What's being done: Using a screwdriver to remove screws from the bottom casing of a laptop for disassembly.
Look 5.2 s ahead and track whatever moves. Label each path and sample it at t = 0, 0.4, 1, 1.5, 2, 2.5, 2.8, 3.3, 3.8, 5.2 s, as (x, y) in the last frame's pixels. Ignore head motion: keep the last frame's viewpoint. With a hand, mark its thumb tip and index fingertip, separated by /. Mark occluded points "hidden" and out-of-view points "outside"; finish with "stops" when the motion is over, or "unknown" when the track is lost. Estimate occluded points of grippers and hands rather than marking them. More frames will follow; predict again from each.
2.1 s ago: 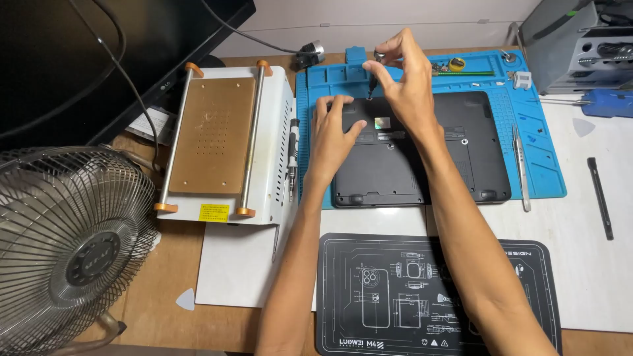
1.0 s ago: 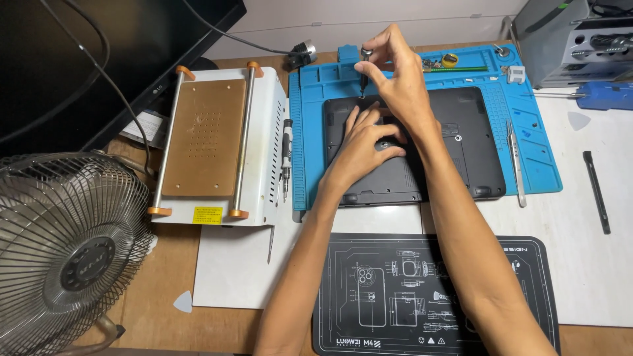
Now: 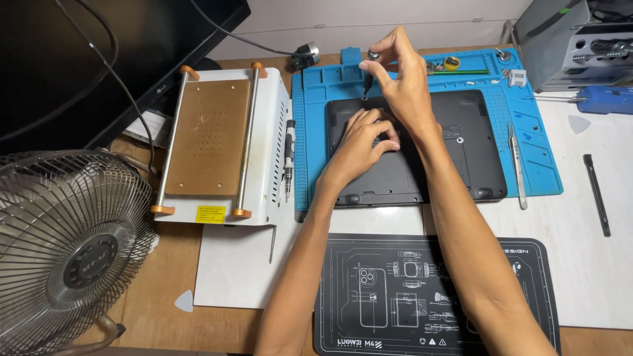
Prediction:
black precision screwdriver with silver cap: (369, 75) (367, 73) (372, 74) (364, 69) (349, 58) (347, 58) (337, 73) (335, 76) stops
left hand: (400, 143)/(394, 146) (379, 122)/(377, 127) (359, 110)/(358, 107) (348, 108)/(346, 102) (337, 97)/(330, 92) (336, 96)/(328, 91) (319, 120)/(323, 89) (323, 124)/(326, 87) stops
right hand: (362, 61)/(377, 56) (364, 61)/(373, 53) (364, 60)/(379, 53) (363, 74)/(364, 44) (345, 63)/(364, 26) (340, 65)/(361, 29) (338, 75)/(339, 49) (324, 77)/(335, 61) (328, 66)/(339, 65) (333, 65)/(335, 56)

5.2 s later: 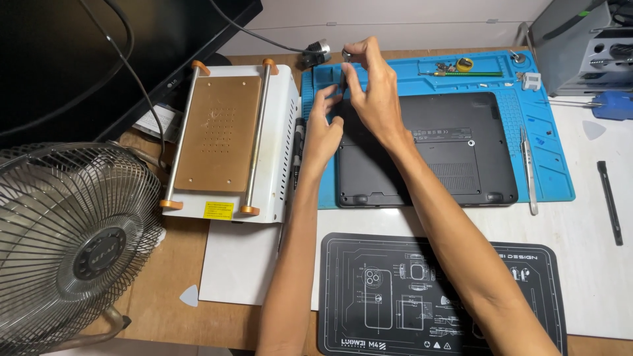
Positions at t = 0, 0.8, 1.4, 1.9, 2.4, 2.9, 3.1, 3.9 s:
black precision screwdriver with silver cap: (345, 76) (344, 77) (345, 77) (348, 74) (410, 81) (447, 90) (440, 88) (426, 77)
left hand: (336, 121)/(337, 87) (336, 121)/(338, 87) (336, 120)/(339, 87) (336, 120)/(339, 88) (349, 109)/(348, 88) (399, 142)/(402, 147) (402, 145)/(403, 146) (400, 117)/(393, 123)
right hand: (346, 63)/(348, 55) (345, 65)/(347, 59) (345, 64)/(350, 58) (343, 76)/(351, 49) (398, 92)/(421, 87) (440, 99)/(458, 94) (432, 99)/(450, 94) (419, 82)/(444, 79)

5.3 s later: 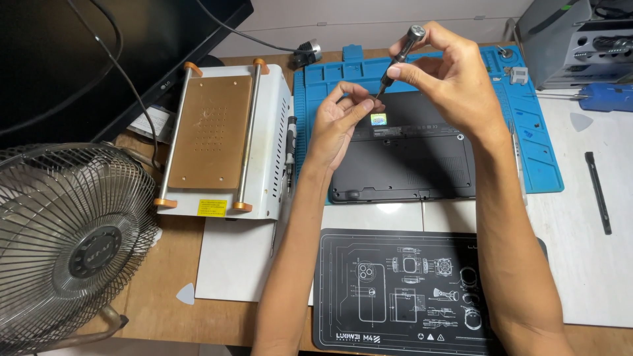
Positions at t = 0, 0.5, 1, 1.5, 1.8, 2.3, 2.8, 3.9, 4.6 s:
black precision screwdriver with silver cap: (396, 64) (397, 72) (380, 89) (342, 118) (336, 121) (335, 122) (339, 121) (333, 123) (331, 126)
left hand: (371, 103)/(366, 97) (373, 106)/(366, 101) (347, 89)/(356, 90) (316, 92)/(325, 89) stops
right hand: (388, 66)/(395, 55) (388, 80)/(407, 69) (369, 102)/(390, 86) (337, 138)/(337, 121) (331, 140)/(328, 122) (327, 140)/(331, 125) (334, 138)/(334, 121) (328, 134)/(329, 111) (328, 139)/(332, 115)

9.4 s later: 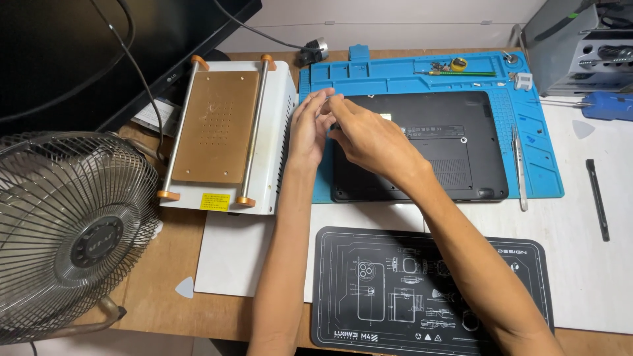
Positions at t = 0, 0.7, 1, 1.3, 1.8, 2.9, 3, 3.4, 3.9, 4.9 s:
black precision screwdriver with silver cap: (335, 128) (341, 122) (413, 95) (460, 89) (453, 91) (426, 95) (427, 92) (428, 86) (426, 86) (481, 105)
left hand: (323, 93)/(331, 89) (326, 93)/(335, 91) (354, 98)/(361, 97) (397, 143)/(396, 137) (402, 147)/(399, 147) (405, 128)/(406, 116) (407, 126)/(407, 113) (408, 124)/(411, 108) (406, 121)/(408, 105) (417, 128)/(412, 110)
right hand: (336, 134)/(333, 116) (343, 134)/(336, 116) (408, 108)/(405, 91) (447, 102)/(457, 79) (439, 104)/(446, 83) (416, 105)/(419, 86) (418, 102)/(419, 84) (417, 94)/(425, 75) (415, 93)/(422, 76) (477, 116)/(479, 100)

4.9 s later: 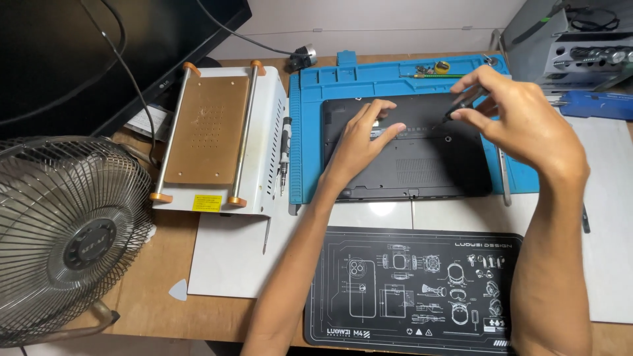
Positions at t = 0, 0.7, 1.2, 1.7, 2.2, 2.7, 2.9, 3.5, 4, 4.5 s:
black precision screwdriver with silver cap: (460, 105) (479, 113) (472, 113) (467, 113) (468, 114) (469, 118) (473, 110) (467, 108) (464, 119) (467, 108)
left hand: (402, 128)/(396, 111) (394, 128)/(396, 122) (393, 128)/(395, 123) (395, 136)/(396, 133) (393, 135)/(390, 137) (345, 110)/(340, 109) (350, 112)/(347, 110) (355, 114)/(354, 114) (357, 116)/(358, 115) (363, 118)/(363, 117)
right hand: (457, 116)/(458, 100) (476, 121)/(477, 115) (460, 120)/(476, 117) (453, 120)/(466, 110) (456, 119)/(464, 112) (456, 127)/(463, 107) (458, 112)/(476, 109) (455, 108)/(471, 109) (461, 126)/(458, 107) (456, 118)/(468, 110)

